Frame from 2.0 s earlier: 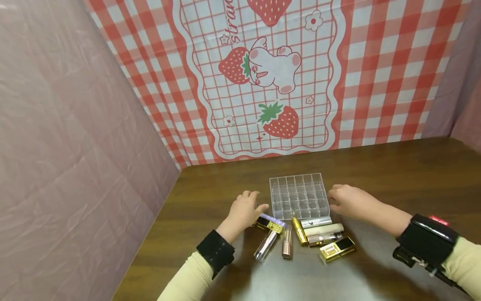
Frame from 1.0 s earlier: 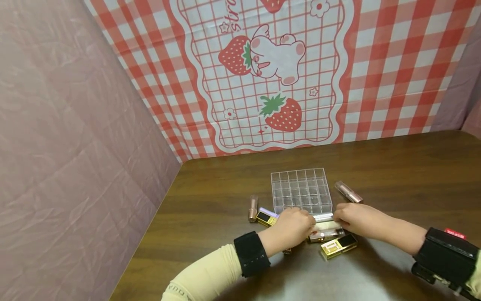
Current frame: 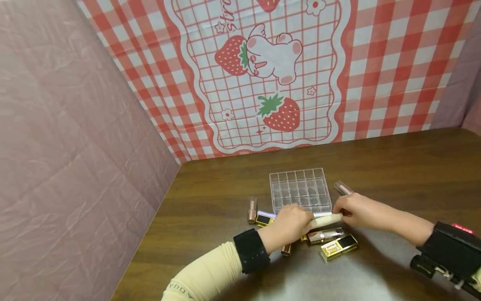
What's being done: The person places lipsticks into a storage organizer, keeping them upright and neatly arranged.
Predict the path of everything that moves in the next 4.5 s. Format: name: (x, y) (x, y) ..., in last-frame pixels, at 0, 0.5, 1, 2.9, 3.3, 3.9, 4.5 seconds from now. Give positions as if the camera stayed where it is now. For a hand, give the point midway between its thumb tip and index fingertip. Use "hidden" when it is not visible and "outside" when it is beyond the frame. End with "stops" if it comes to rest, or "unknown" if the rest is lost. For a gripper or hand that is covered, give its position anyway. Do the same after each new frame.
cream lipstick tube: (325, 221) (318, 202) (306, 188) (274, 175) stops
left hand: (314, 223) (308, 207) (297, 193) (266, 200) (267, 201) (264, 204) (263, 208)
right hand: (342, 216) (339, 200) (328, 184) (273, 166) (275, 169) (276, 159) (322, 153)

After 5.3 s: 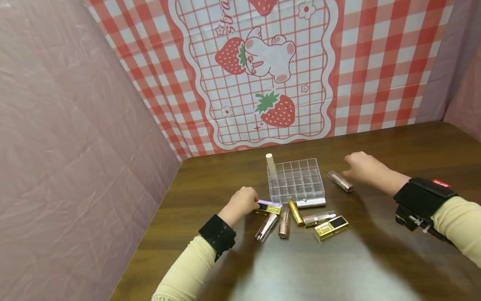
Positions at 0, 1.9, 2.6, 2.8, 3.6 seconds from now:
clear-cased pink lipstick: (340, 181) (325, 154) (285, 166) (281, 168) (281, 168)
left hand: (262, 204) (263, 195) (269, 178) (273, 178) (273, 177)
right hand: (348, 170) (342, 158) (303, 164) (300, 167) (297, 171)

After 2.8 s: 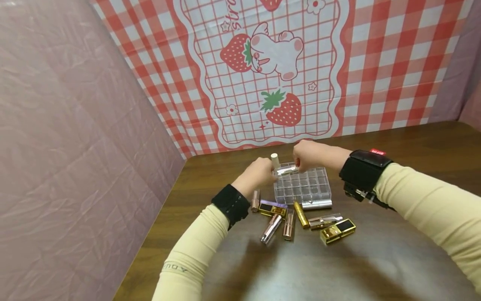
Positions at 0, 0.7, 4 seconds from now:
left hand: (278, 178) (278, 177) (287, 156)
right hand: (306, 168) (303, 172) (334, 172)

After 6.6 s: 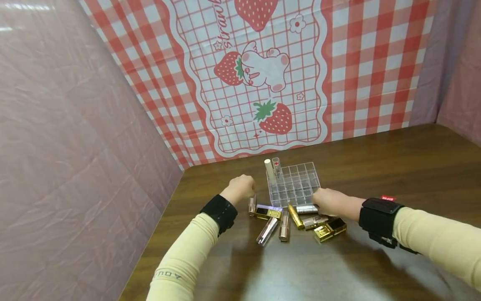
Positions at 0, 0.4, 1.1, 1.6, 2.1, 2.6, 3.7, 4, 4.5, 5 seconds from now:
silver lipstick tube: (307, 209) (306, 209) (300, 182) (295, 180) (293, 180) (293, 177) (292, 175) (291, 173) (291, 165) (283, 164)
left hand: (255, 194) (254, 192) (284, 187) (290, 187) (293, 187) (290, 184) (289, 184) (287, 186) (278, 190) (270, 192)
right hand: (324, 208) (324, 205) (319, 177) (313, 177) (310, 180) (303, 176) (302, 171) (301, 168) (296, 155) (289, 155)

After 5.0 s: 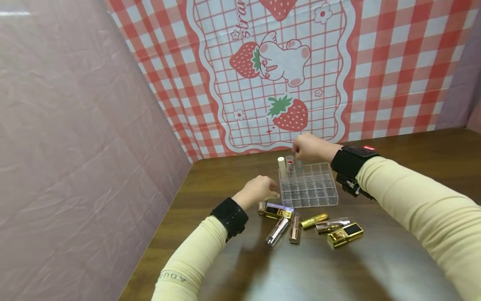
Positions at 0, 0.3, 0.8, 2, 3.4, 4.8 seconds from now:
rose-gold lipstick: (262, 207) (262, 207) (262, 207) (262, 207) (265, 200) (287, 166)
left hand: (282, 191) (277, 192) (278, 193) (267, 190) (265, 208) (278, 169)
right hand: (305, 154) (303, 152) (301, 153) (299, 160) (315, 152) (305, 162)

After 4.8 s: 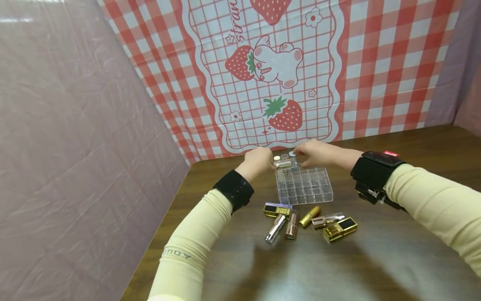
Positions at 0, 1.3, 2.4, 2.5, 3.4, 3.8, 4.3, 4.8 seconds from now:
rose-gold lipstick: (283, 164) (303, 160) (301, 160) (300, 160) (302, 162) stops
left hand: (274, 167) (273, 176) (263, 194) (263, 195) (265, 201) (267, 208) (271, 214) (270, 211)
right hand: (300, 160) (314, 155) (307, 155) (306, 156) unknown

